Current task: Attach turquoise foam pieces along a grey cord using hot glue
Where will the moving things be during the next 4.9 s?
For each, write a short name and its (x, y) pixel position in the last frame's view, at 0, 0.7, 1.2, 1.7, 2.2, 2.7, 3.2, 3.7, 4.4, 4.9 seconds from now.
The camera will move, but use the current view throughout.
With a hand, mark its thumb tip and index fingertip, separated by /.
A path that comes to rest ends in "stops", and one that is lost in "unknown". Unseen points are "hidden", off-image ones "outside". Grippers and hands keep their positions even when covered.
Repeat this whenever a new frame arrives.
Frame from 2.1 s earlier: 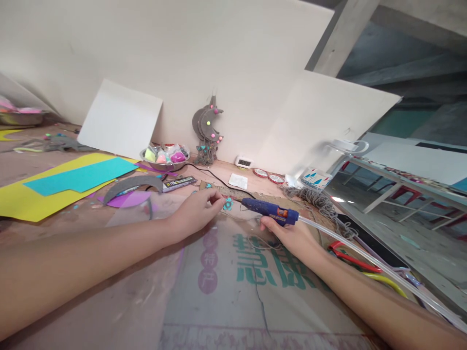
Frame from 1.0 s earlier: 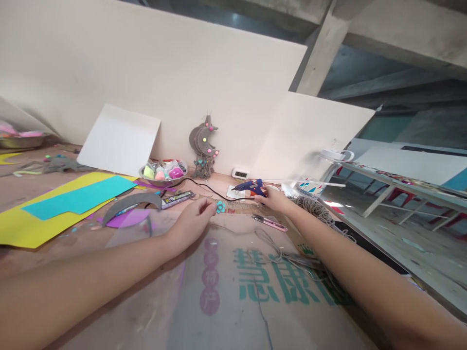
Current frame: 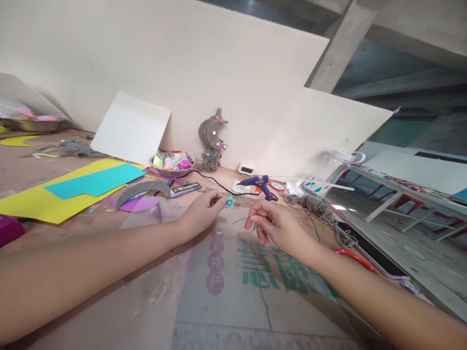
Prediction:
turquoise foam flower: (229, 202) (242, 223) (244, 246) (244, 246) (245, 247) (242, 237) (239, 236) (240, 237) (240, 236) (244, 226)
grey cord: (250, 224) (259, 247) (257, 249) (258, 250) (258, 250) (256, 246) (254, 248) (253, 247) (252, 244) (255, 250)
left hand: (225, 199)/(224, 208) (241, 217)/(239, 227) (244, 240)/(242, 249) (243, 238)/(241, 248) (246, 242)/(240, 249) (238, 231)/(236, 238) (236, 228)/(233, 236) (239, 231)/(235, 237) (237, 229)/(234, 237) (239, 221)/(235, 227)
right hand: (252, 214)/(252, 220) (258, 221)/(254, 221) (253, 224)/(251, 226) (253, 225)/(249, 226) (254, 223)/(248, 226) (256, 218)/(254, 221) (252, 228)/(248, 230) (251, 232)/(243, 227) (251, 234)/(244, 224) (245, 233)/(247, 231)

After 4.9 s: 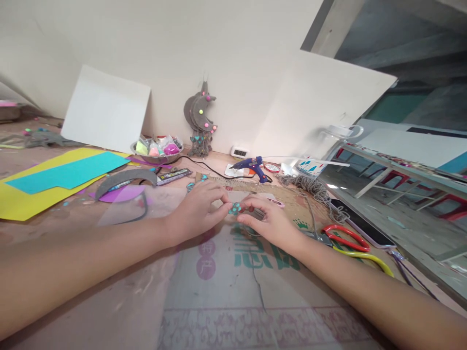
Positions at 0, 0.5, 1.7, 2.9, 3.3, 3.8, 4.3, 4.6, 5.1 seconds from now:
right hand: (237, 216)/(239, 213) (239, 214)/(240, 219) (250, 200)/(238, 196) (237, 213)/(233, 205) (238, 211)/(240, 215) (236, 214)/(238, 219) (237, 212)/(237, 215) (239, 210)/(237, 220) (239, 209)/(237, 215)

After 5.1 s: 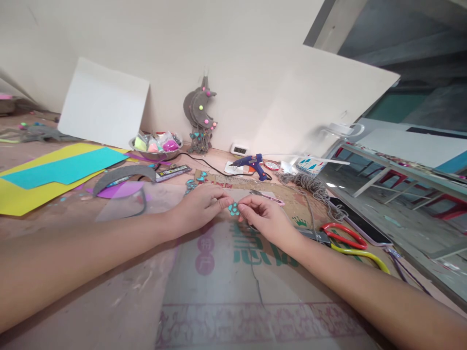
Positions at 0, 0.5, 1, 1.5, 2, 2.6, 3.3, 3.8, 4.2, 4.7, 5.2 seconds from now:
left hand: (233, 200)/(231, 209) (208, 173)/(208, 181) (228, 194)/(222, 202) (227, 192)/(222, 204) (232, 206)/(230, 210) (216, 179)/(217, 191) (228, 198)/(224, 201) (225, 197)/(227, 198) (226, 199)/(230, 201) (230, 204)/(230, 210) (229, 209)/(227, 215)

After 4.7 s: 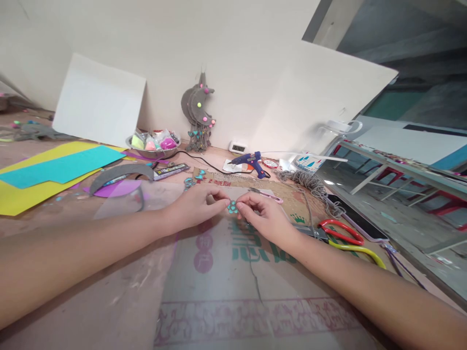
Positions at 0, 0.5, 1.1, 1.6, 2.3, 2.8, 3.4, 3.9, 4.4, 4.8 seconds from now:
right hand: (238, 204)/(236, 210) (237, 207)/(235, 211) (237, 205)/(235, 210) (236, 206)/(237, 212) (245, 196)/(239, 198) (238, 204)/(237, 209) stops

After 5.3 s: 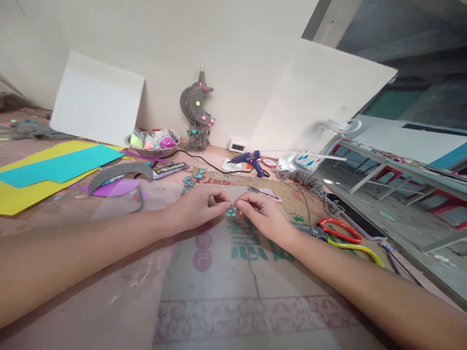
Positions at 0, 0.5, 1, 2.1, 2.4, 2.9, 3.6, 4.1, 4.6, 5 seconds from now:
left hand: (228, 205)/(229, 210) (230, 203)/(234, 209) (222, 189)/(220, 199) (226, 195)/(229, 197) (226, 205)/(227, 210) (228, 208)/(227, 213) (229, 202)/(231, 206) (227, 201)/(228, 207) (222, 186)/(222, 190) (221, 187)/(220, 201)

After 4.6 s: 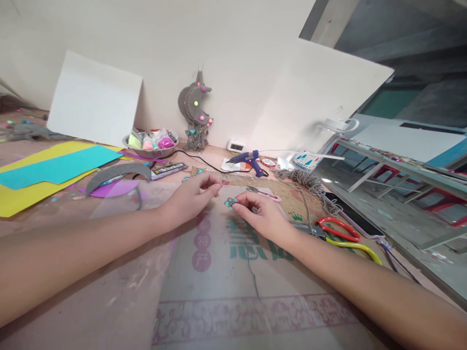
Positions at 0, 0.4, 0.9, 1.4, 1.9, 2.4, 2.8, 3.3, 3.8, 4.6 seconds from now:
left hand: (220, 186)/(221, 190) (220, 187)/(219, 201) (229, 199)/(226, 203) (224, 192)/(222, 204) (226, 201)/(226, 205) (227, 205)/(227, 210) (227, 205)/(223, 209) (227, 202)/(221, 206) (229, 209)/(226, 212) (228, 198)/(223, 199)
right hand: (235, 205)/(237, 211) (235, 205)/(238, 209) (234, 204)/(236, 210) (234, 206)/(236, 211) (234, 205)/(236, 210) (235, 204)/(237, 209) (235, 204)/(236, 209) (240, 199)/(238, 202) (241, 198)/(239, 200) (240, 198)/(240, 204)

